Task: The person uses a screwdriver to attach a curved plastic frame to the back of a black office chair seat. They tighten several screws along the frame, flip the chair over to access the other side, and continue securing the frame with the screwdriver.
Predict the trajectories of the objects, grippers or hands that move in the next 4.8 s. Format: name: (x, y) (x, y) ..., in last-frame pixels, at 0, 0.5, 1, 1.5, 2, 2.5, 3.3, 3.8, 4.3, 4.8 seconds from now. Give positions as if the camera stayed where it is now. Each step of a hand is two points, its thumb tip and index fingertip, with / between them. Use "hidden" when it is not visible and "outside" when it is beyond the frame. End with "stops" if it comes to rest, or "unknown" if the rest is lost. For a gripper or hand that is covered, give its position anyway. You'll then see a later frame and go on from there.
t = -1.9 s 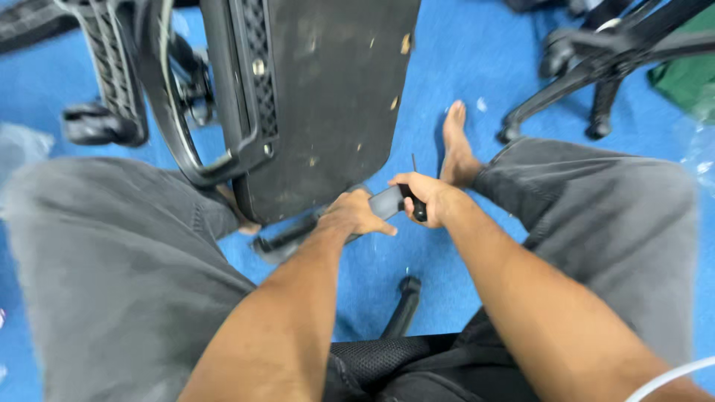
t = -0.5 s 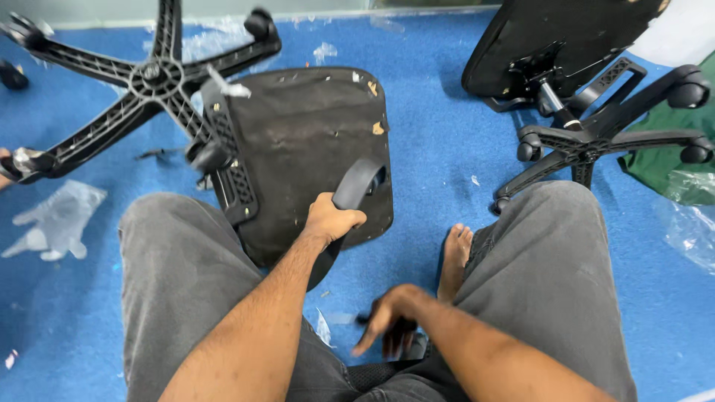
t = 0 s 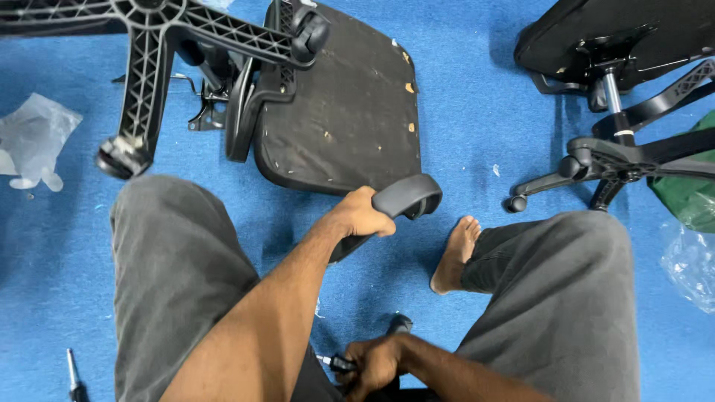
black office chair seat: (341, 106) (341, 106) (341, 106) (341, 106) (341, 106) (331, 118) (348, 94) (375, 106) (369, 98) (450, 60)
curved black plastic armrest frame: (385, 212) (357, 206) (377, 200) (440, 187) (479, 195) (508, 197) (517, 196) (525, 198) (553, 207) (561, 208)
black-handled screwdriver: (338, 363) (351, 332) (388, 301) (513, 238) (591, 182) (586, 172) (586, 169) (628, 171) (653, 175) (670, 194)
left hand: (383, 232)/(379, 218) (380, 227)/(369, 211) (393, 215)/(373, 194) (469, 217)/(461, 188) (474, 238)/(466, 210) (299, 163)/(298, 198) (337, 147)/(305, 181) (366, 86)/(356, 105) (431, 85)/(428, 86) (408, 42)/(436, 56)
right hand: outside/(364, 383) (356, 380)/(380, 352) (377, 337)/(407, 335) (515, 180)/(484, 218) (535, 163)/(527, 190) (525, 173)/(539, 197) (526, 177)/(533, 193) (563, 166)/(580, 183) (578, 168)/(602, 193) (595, 183)/(612, 205)

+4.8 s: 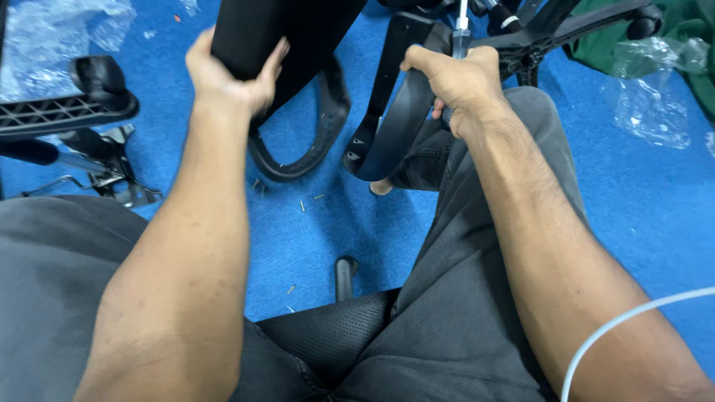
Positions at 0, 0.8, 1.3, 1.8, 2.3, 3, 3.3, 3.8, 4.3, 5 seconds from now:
black office chair seat: (285, 28) (225, 59) (233, 85) (214, 89) (288, 49) (270, 89) (280, 111) (283, 114) (278, 127) (300, 162)
curved black plastic armrest frame: (397, 100) (380, 118) (356, 132) (349, 113) (398, 107) (464, 33) (383, 60) (351, 108) (343, 125) (361, 162)
black-handled screwdriver: (460, 42) (433, 57) (401, 61) (400, 53) (463, 57) (486, 74) (338, 184) (312, 214) (351, 202) (420, 181)
left hand: (216, 27)/(255, 29) (172, 113)/(208, 151) (109, 42)/(140, 50) (241, 3)/outside (259, 53)/outside (256, 155)/(222, 100) (272, 163)/(238, 123) (320, 131)/(264, 105) (316, 154)/(275, 96) (326, 195)/(269, 106)
right hand: (407, 65)/(429, 77) (385, 82)/(409, 90) (357, 92)/(377, 100) (355, 85)/(375, 99) (398, 85)/(403, 94) (384, 118)/(418, 100) (329, 188)/(357, 160) (309, 223)/(338, 180) (337, 219)/(350, 195) (381, 175)/(393, 171)

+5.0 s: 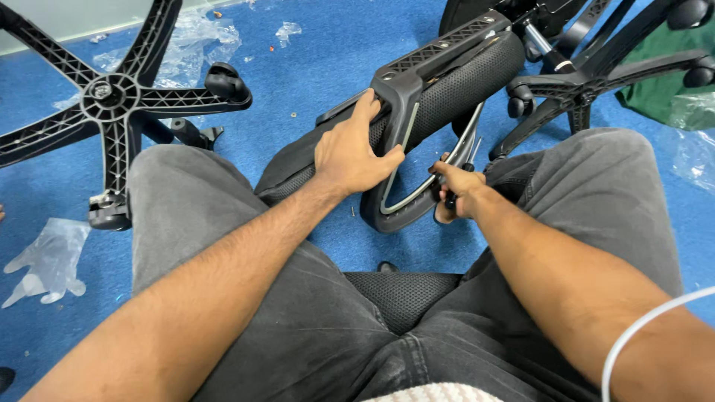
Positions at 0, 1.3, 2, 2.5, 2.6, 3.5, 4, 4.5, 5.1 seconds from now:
black office chair seat: (385, 121) (389, 112) (364, 104) (349, 95) (345, 96) (351, 88) (382, 65) (279, 119) hidden
curved black plastic armrest frame: (430, 128) (443, 124) (421, 126) (397, 120) (390, 121) (389, 118) (386, 120) (314, 145) (359, 179)
black-handled screwdriver: (465, 173) (490, 169) (478, 163) (462, 159) (457, 160) (470, 154) (467, 154) (388, 197) (350, 203)
left hand: (400, 152)/(365, 82) (415, 147)/(358, 82) (370, 125)/(339, 81) (338, 111)/(320, 75) (334, 107)/(316, 77) (355, 106)/(307, 93) (367, 96)/(345, 56) (280, 147)/(264, 116) (165, 279)/(147, 244)
right hand: (431, 165)/(441, 164) (441, 157)/(457, 195) (430, 168)/(451, 194) (413, 166)/(452, 184) (412, 165)/(452, 183) (415, 161)/(465, 178) (421, 144)/(452, 166) (371, 200)/(381, 197) (349, 214)/(352, 199)

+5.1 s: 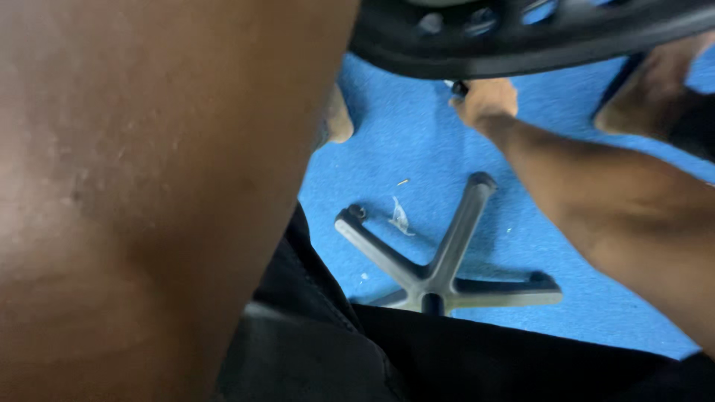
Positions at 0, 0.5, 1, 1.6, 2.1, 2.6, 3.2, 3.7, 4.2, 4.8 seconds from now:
black office chair seat: hidden hidden outside outside outside (494, 39) (473, 72) (443, 84) (457, 73) (472, 81)
curved black plastic armrest frame: (514, 33) (558, 75) (542, 47) (493, 57) (491, 35) (435, 55) (382, 15) outside outside outside
black-handled screwdriver: (458, 89) (463, 131) outside outside outside outside outside outside outside outside
left hand: (256, 120)/(239, 75) (328, 104)/(324, 55) outside outside outside outside outside (371, 54)/outside outside outside
right hand: (454, 103)/(462, 84) (460, 147)/(470, 131) outside outside outside outside outside outside outside outside

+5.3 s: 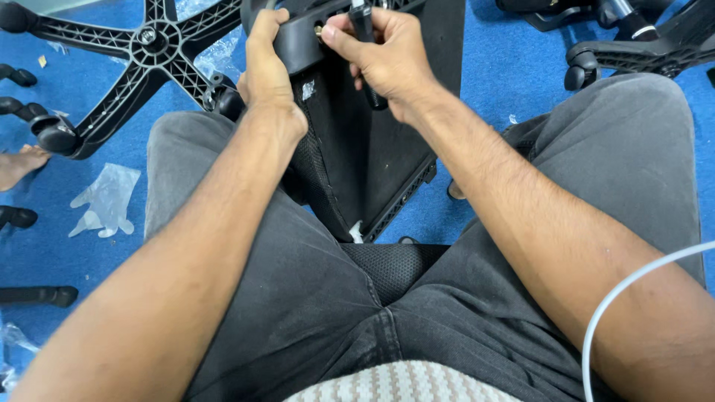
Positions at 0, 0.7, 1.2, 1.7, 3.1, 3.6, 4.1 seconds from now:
black office chair seat: (369, 128) (373, 134) (375, 129) (380, 123) (385, 118) (397, 133) (401, 117)
curved black plastic armrest frame: (307, 28) (359, 42) (374, 40) (394, 32) (385, 24) (400, 35) (397, 16)
black-handled screwdriver: (362, 25) (372, 63) (360, 100) (375, 107) (447, 20) (474, 65) (483, 24)
brass-colored screw: (320, 31) (333, 74) (329, 89) (350, 84) (397, 38) (424, 76) (446, 21)
left hand: (276, 16)/(289, 36) (293, 50)/(267, 14) (294, 61)/(268, 24) (329, 86)/(289, 27) outside/(337, 5) (355, 20)/(365, 31) outside/(317, 26)
right hand: (319, 34)/(325, 34) (329, 83)/(385, 17) (354, 98)/(361, 48) (381, 102)/(375, 48) (407, 66)/(428, 3) (459, 22)/(453, 57) outside/(452, 7)

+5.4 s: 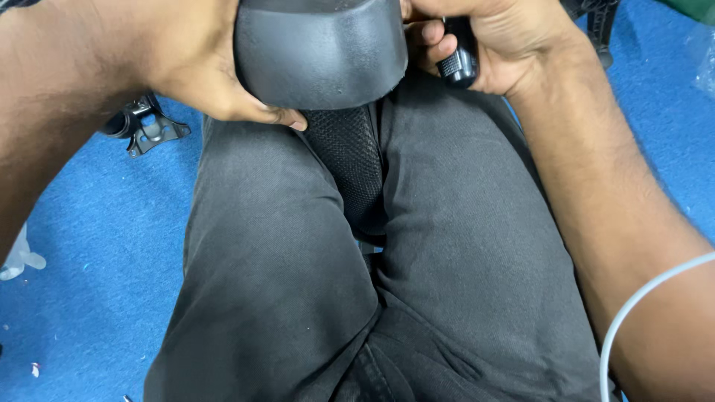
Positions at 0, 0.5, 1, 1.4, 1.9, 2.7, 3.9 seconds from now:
black office chair seat: (346, 151) (350, 176) (352, 155) (343, 25) (344, 8) (343, 30) (350, 126)
curved black plastic armrest frame: (322, 50) (372, 71) (336, 42) outside outside outside outside
black-handled screwdriver: (456, 50) (487, 73) (443, 12) outside outside outside (424, 74)
right hand: outside/(415, 2) (458, 24)/(425, 4) outside (402, 24)/(396, 18) (385, 30)/(395, 20) (373, 28)/(395, 19) (434, 129)/(416, 75)

